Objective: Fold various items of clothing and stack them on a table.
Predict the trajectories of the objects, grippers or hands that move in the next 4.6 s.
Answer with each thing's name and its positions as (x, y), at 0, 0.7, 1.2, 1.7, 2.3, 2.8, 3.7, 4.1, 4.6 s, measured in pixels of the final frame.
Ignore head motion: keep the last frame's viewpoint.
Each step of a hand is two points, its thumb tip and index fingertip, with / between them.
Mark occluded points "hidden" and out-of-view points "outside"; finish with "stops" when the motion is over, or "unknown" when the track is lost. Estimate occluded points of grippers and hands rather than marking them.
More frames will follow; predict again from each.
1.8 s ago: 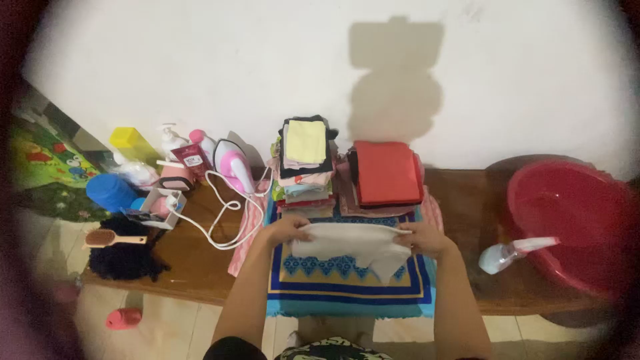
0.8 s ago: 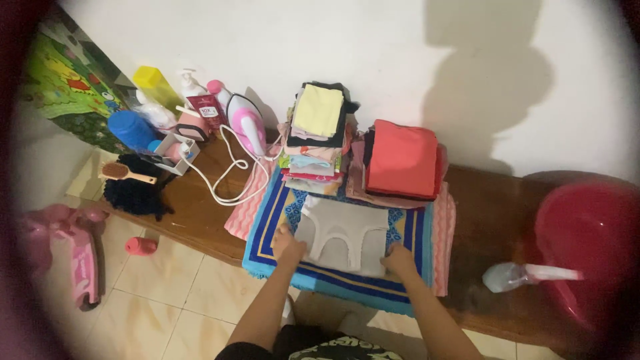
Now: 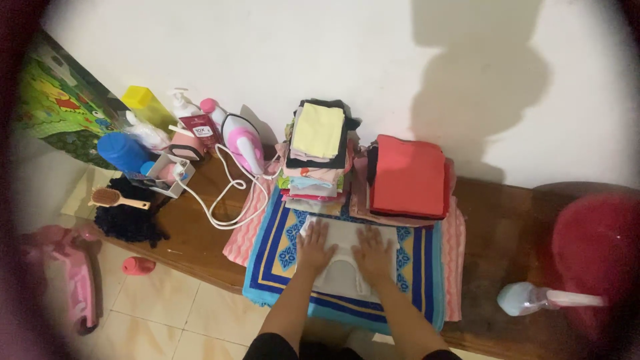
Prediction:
white tank top: (345, 254) (345, 254) (345, 254) (351, 252) (353, 243) (353, 235) (344, 235) stops
left hand: (336, 244)/(326, 221) (327, 244)/(317, 223) (303, 276)/(302, 257) (300, 272)/(300, 265) (302, 259)/(301, 252) (316, 228)/(306, 215) (321, 239)/(313, 220) (313, 227)/(302, 216) (318, 224)/(317, 218)
right hand: (354, 246)/(362, 227) (366, 250)/(376, 231) (381, 280)/(383, 258) (390, 290)/(388, 278) (393, 274)/(392, 265) (393, 236)/(399, 227) (367, 245)/(375, 226) (356, 235)/(360, 219) (381, 231)/(383, 226)

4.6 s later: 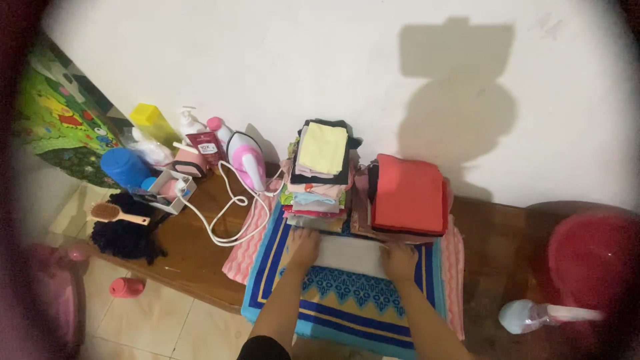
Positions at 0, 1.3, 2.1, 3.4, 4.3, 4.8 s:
white tank top: (349, 254) (349, 254) (366, 260) (373, 260) (358, 259) (345, 176)
left hand: (319, 242)/(319, 236) (328, 239)/(323, 228) (332, 248)/(325, 247) (359, 260)/(340, 250) (349, 257)/(352, 249) (326, 176)/(329, 177)
right hand: (383, 249)/(384, 245) (338, 257)/(340, 240) (339, 245)/(338, 244) (382, 267)/(400, 256) (371, 257)/(377, 245) (358, 165)/(377, 146)

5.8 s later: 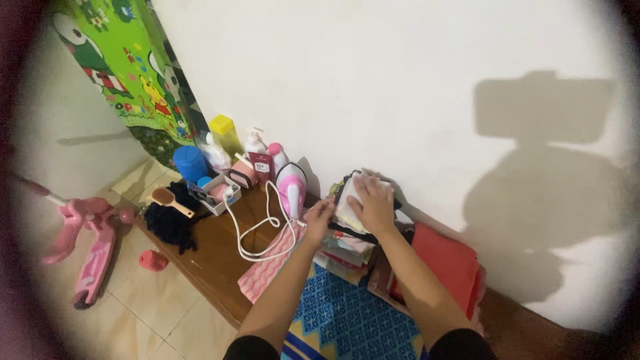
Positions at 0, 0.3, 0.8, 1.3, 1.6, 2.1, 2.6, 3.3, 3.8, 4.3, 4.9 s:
white tank top: (356, 196) (361, 191) (378, 182) (379, 179) (381, 177) (387, 173) (399, 164) (361, 196) (366, 197) (355, 183) (355, 183)
pink cherry-print garment: (350, 232) (350, 232) (350, 232) (352, 230) (353, 232) (348, 231) (315, 239) (307, 253) (271, 264) (287, 285) (316, 307)
bunch of folded yellow, pink and black clothes: (349, 217) (349, 217) (349, 203) (354, 193) (352, 193) (361, 182) (367, 171) (335, 206) (338, 210) (341, 204) (341, 204)
left hand: (336, 208)/(336, 201) (324, 214)/(322, 217) (329, 211)/(332, 217) (342, 214)/(328, 213) (340, 217)/(332, 217) (338, 213)/(339, 219) (308, 221)/(325, 212) (313, 224)/(326, 215) (295, 239)/(304, 235) (314, 259)/(329, 263) (338, 317)/(337, 307)
right hand: (349, 197)/(358, 175) (348, 198)/(357, 176) (351, 226)/(357, 175) (355, 213)/(360, 168) (351, 216)/(356, 168) (365, 195)/(372, 164) (367, 187)/(380, 153) (337, 220)/(330, 194) (323, 235)/(333, 192) (339, 282)/(336, 269) (351, 321)/(355, 312)

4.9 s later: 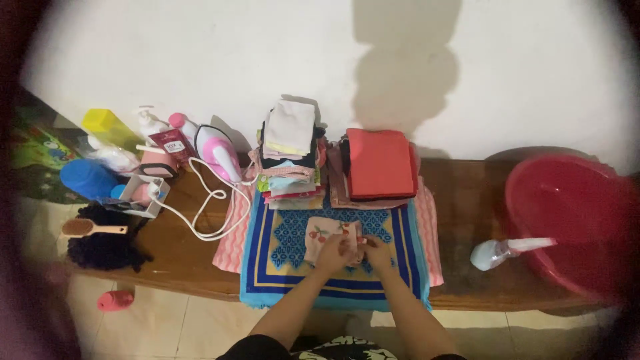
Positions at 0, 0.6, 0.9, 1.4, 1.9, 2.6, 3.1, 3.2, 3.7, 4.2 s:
pink cherry-print garment: (332, 241) (350, 238) (359, 240) (365, 238) (366, 238) (362, 236) (362, 229) (361, 225) (357, 221) (372, 202)
left hand: (350, 243)/(344, 237) (356, 234)/(353, 229) (350, 226)/(348, 230) (334, 212)/(338, 213) (349, 217)/(347, 206) (349, 216)/(348, 208) (351, 200)/(346, 187) (361, 215)/(355, 198) (345, 201)/(348, 197) (354, 215)/(350, 199)
right hand: (360, 242)/(359, 234) (359, 229)/(357, 224) (355, 239)/(352, 224) (366, 209)/(361, 206) (362, 217)/(363, 212) (357, 206)/(354, 199) (364, 189)/(357, 182) (366, 183)/(360, 175) (373, 186)/(367, 188) (382, 190)/(379, 181)

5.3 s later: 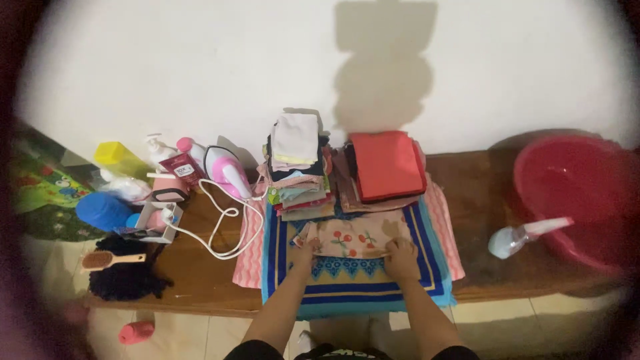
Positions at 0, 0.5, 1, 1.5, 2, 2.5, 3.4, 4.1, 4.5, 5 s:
pink cherry-print garment: (353, 238) (357, 240) (358, 243) (356, 245) (355, 254) (360, 242) (364, 252) stops
left hand: (318, 240)/(316, 242) (312, 248)/(300, 233) (315, 253)/(310, 251) (309, 247)/(297, 235) (318, 240)/(305, 241) (318, 267)/(318, 252) (352, 261)/(346, 237) (337, 262)/(327, 232) (347, 268)/(325, 231) (327, 258)/(308, 253)
right hand: (388, 255)/(386, 245) (404, 267)/(402, 261) (411, 248)/(417, 248) (407, 257)/(416, 264) (393, 240)/(401, 238) (402, 262)/(405, 256) (368, 253)/(370, 236) (381, 260)/(396, 231) (372, 256)/(378, 232) (349, 263)/(345, 245)

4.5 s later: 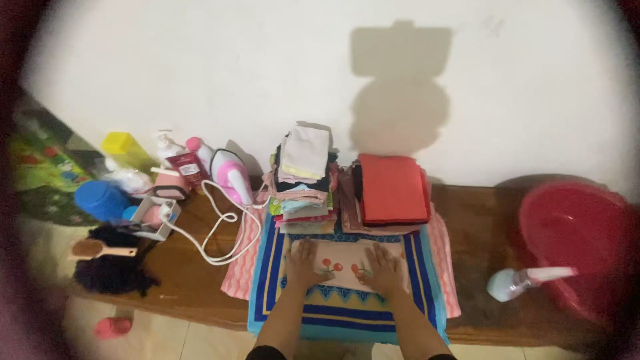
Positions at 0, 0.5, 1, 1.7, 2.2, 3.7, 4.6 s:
pink cherry-print garment: (345, 265) (345, 265) (364, 265) (372, 259) (378, 256) (365, 267) (390, 190)
left hand: (332, 278)/(314, 239) (313, 266)/(295, 260) (311, 253)/(307, 250) (353, 255)/(341, 253) (354, 240)/(351, 226) (364, 258)/(352, 250) (379, 199)/(378, 197)
right hand: (358, 269)/(366, 245) (335, 273)/(333, 255) (329, 275)/(330, 256) (389, 257)/(406, 241) (355, 269)/(364, 268) (373, 273)/(369, 281) (404, 187)/(410, 175)

